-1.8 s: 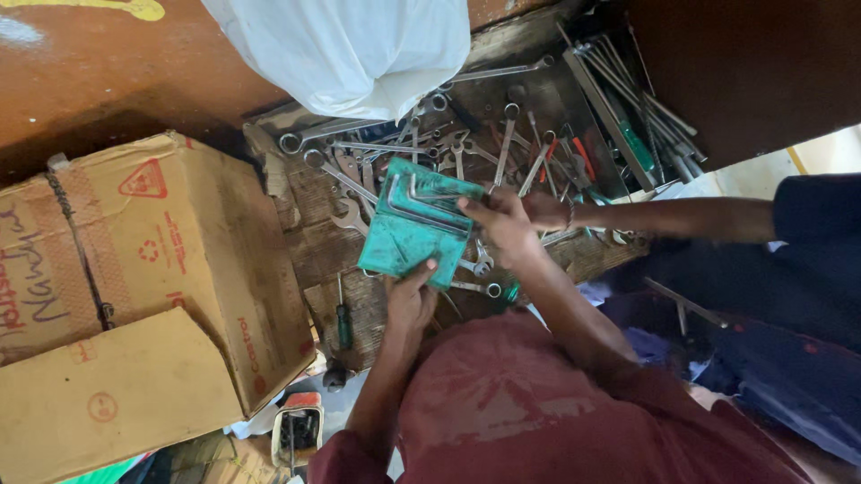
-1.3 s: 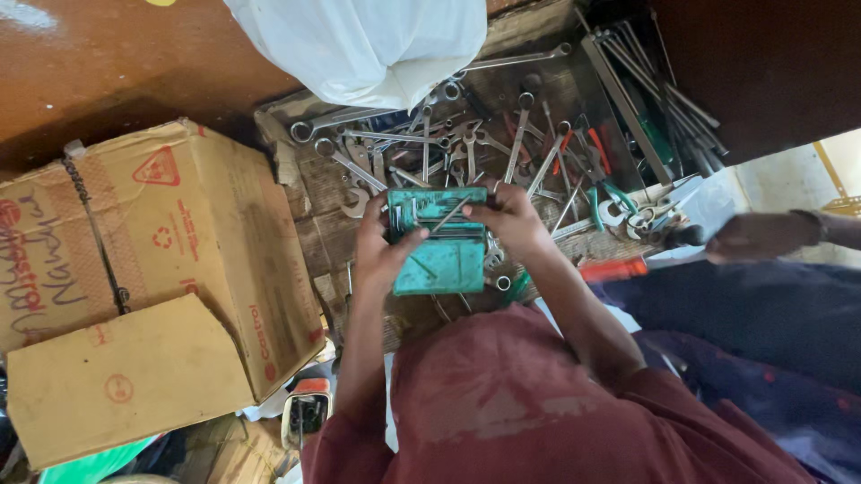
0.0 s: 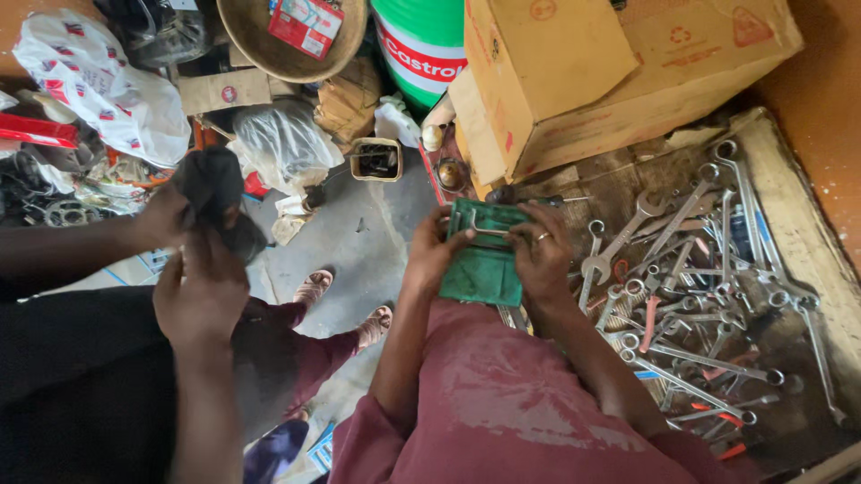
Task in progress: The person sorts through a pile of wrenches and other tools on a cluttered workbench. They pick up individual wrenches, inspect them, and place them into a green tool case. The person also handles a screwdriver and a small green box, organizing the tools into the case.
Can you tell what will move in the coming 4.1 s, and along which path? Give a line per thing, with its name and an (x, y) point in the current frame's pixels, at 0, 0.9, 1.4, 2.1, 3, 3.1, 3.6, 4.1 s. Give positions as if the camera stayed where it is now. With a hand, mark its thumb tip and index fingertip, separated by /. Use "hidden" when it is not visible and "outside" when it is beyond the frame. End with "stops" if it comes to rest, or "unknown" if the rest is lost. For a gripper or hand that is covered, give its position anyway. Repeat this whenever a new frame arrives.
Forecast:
green hex key case: (484, 253) (640, 260) (668, 268) (654, 276) (632, 281) (603, 279) (628, 242) (589, 185)
steel hex key: (490, 231) (676, 253) hidden hidden hidden hidden hidden hidden
left hand: (473, 233)/(463, 209) (645, 229)/(650, 220) (685, 239)/(688, 228) (679, 251)/(691, 236) (640, 254)/(642, 244) (617, 257)/(614, 249) (574, 258)/(587, 244) (566, 198)/(577, 178)
right hand: (509, 236)/(515, 230) (687, 285)/(703, 271) (708, 303)/(734, 303) (687, 307)/(711, 310) (673, 311)/(681, 309) (637, 307)/(647, 304) (610, 282)/(638, 289) (646, 273)/(663, 270)

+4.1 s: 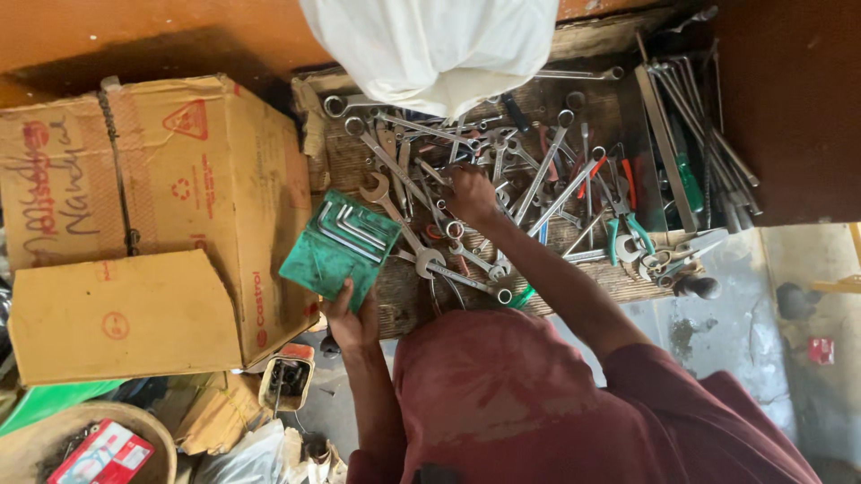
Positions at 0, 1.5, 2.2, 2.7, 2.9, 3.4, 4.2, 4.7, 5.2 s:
green hex key case: (340, 250) (293, 294) (333, 264) (330, 277) (346, 271) (387, 245) (408, 233) (433, 257) (427, 249)
steel hex key: hidden hidden hidden hidden hidden (511, 156) (464, 198) (441, 230) (431, 224)
left hand: (347, 282)/(331, 256) (308, 345)/(288, 319) (339, 314)/(319, 283) (339, 324)/(320, 291) (352, 315)/(336, 286) (397, 291)/(390, 282) (401, 272)/(396, 254) (401, 231)/(395, 203) (393, 230)/(386, 219)
right hand: (447, 188)/(447, 172) (374, 289)/(389, 280) (482, 221)/(470, 209) (470, 162)/(477, 149) (458, 155)/(479, 146) (512, 162)/(513, 153) (457, 205)/(466, 184) (465, 239)/(461, 210) (461, 237)/(461, 208)

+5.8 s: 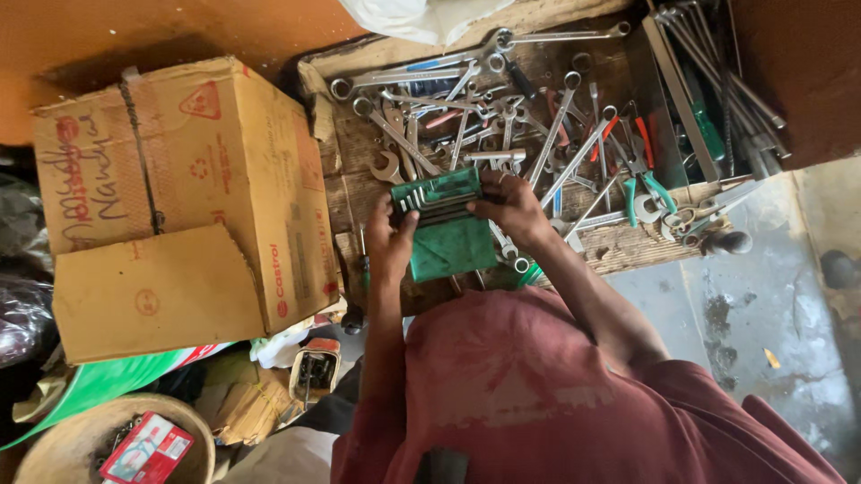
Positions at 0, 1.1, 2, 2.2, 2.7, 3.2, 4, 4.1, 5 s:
steel tubular socket wrench: (495, 156) (495, 156) (493, 126) (492, 119) (507, 129) stops
left hand: (416, 213)/(404, 194) (431, 213)/(426, 206) (424, 204)/(416, 201) (423, 203)/(414, 198) (421, 207)/(414, 197) (418, 210)/(411, 200) (429, 212)/(420, 199) (431, 213)/(421, 201) (426, 212)/(419, 207)
right hand: (472, 208)/(470, 178) (480, 222)/(480, 216) (479, 117)/(483, 114) (501, 126)/(501, 121) (500, 162)/(505, 158) (502, 168)/(503, 163) (444, 212)/(431, 190) (448, 208)/(437, 191) (511, 128)/(515, 128)

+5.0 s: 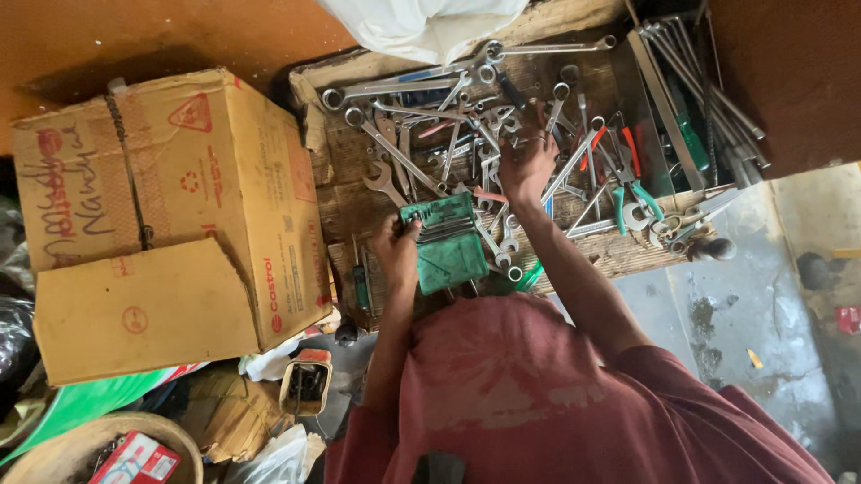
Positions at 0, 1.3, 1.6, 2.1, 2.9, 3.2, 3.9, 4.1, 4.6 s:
green hex key case: (444, 243) (449, 241) (443, 243) (457, 248) (454, 262) (454, 256) (446, 247) stops
left hand: (419, 221)/(411, 216) (425, 215)/(413, 203) (422, 219)/(411, 208) (441, 228)/(427, 207) (439, 240)/(433, 224) (435, 234)/(426, 221) (427, 231)/(416, 219) (425, 229)/(414, 217) (420, 231)/(407, 218)
right hand: (502, 138)/(506, 138) (468, 223)/(445, 214) (459, 218)/(471, 188) (471, 221)/(473, 214) (474, 236)/(471, 232) (486, 214)/(486, 218) (553, 158)/(550, 151) (565, 170)/(571, 164) (502, 190)/(512, 192)

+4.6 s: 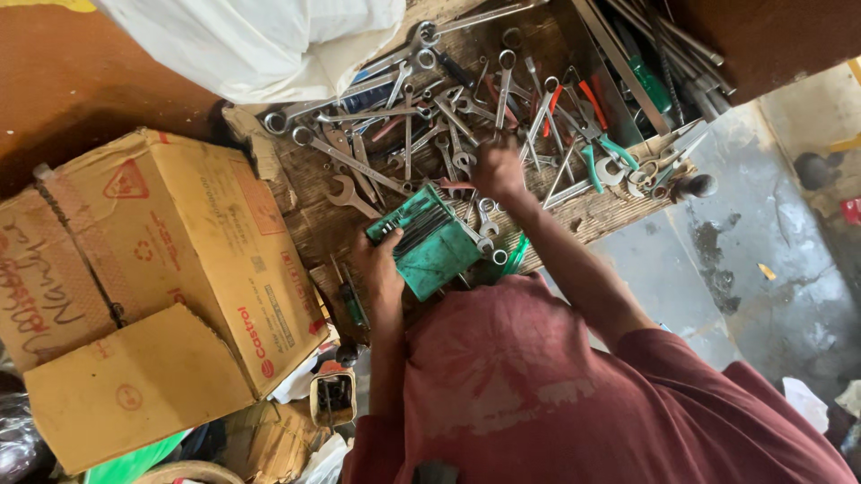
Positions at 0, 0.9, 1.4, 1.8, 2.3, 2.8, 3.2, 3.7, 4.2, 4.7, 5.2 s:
green hex key case: (424, 242) (425, 242) (428, 242) (430, 237) (432, 232) (439, 225) (440, 218) (449, 237) (465, 251) (672, 80) (673, 58)
left hand: (399, 233)/(383, 223) (401, 231)/(385, 218) (402, 232)/(384, 214) (403, 227)/(385, 210) (395, 218)/(385, 210) (355, 235)/(385, 227) (393, 231)/(407, 219) (417, 232)/(426, 229) (440, 235)/(445, 234) (434, 226)/(442, 215) (410, 226)/(414, 218)
right hand: (473, 171)/(483, 170) (431, 195)/(417, 174) (467, 188)/(469, 168) (471, 208)/(456, 201) (464, 214)/(453, 207) (472, 231)/(464, 210) (466, 221)/(464, 213) (477, 215)/(469, 214) (484, 226)/(482, 229) (706, 85)/(692, 85) (664, 92)/(668, 86)

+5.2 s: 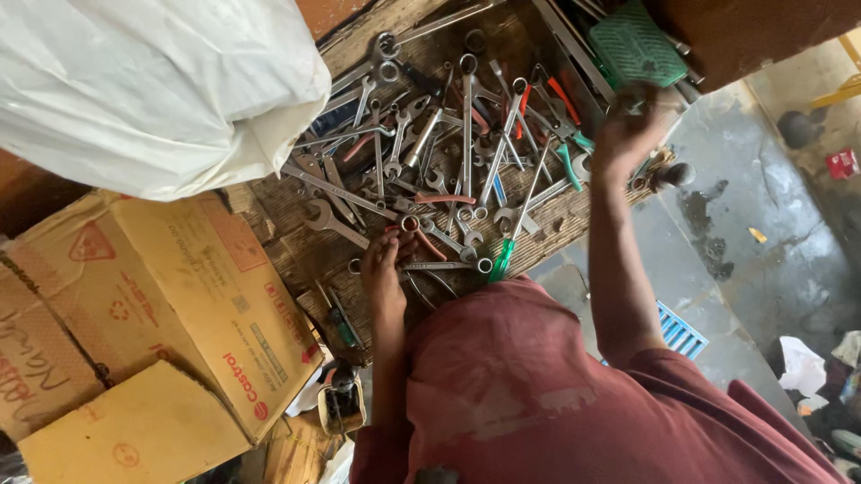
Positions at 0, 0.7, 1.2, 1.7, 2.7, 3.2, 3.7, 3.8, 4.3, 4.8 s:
silver ring wrench: hidden (457, 97) (371, 263) (334, 259) (350, 263) (349, 277) (353, 284) (353, 285) (336, 260) (348, 267)
silver ring wrench: (342, 194) (342, 194) (342, 194) (331, 188) (344, 264) (344, 269) (354, 279) (352, 282) (331, 257) (342, 262)
long silver ring wrench: hidden hidden hidden hidden hidden (357, 276) (366, 278) (363, 280) (346, 258) (357, 255)
left hand: (393, 240)/(396, 231) (404, 228)/(411, 217) (364, 243)/(377, 220) (348, 238)/(328, 217) (344, 240)/(351, 243) (333, 252)/(342, 249) (347, 261)/(346, 258) (347, 259)/(350, 257) (341, 247)/(332, 233) (366, 250)/(355, 236)
right hand: (634, 83)/(637, 78) (461, 143)/(468, 104) (376, 198)/(370, 198) (369, 199)/(363, 186) (373, 137)/(360, 108) (381, 227)/(375, 228) (364, 179)/(360, 166) (365, 167)/(345, 138) (332, 198)/(321, 195) (356, 98)/(354, 86)

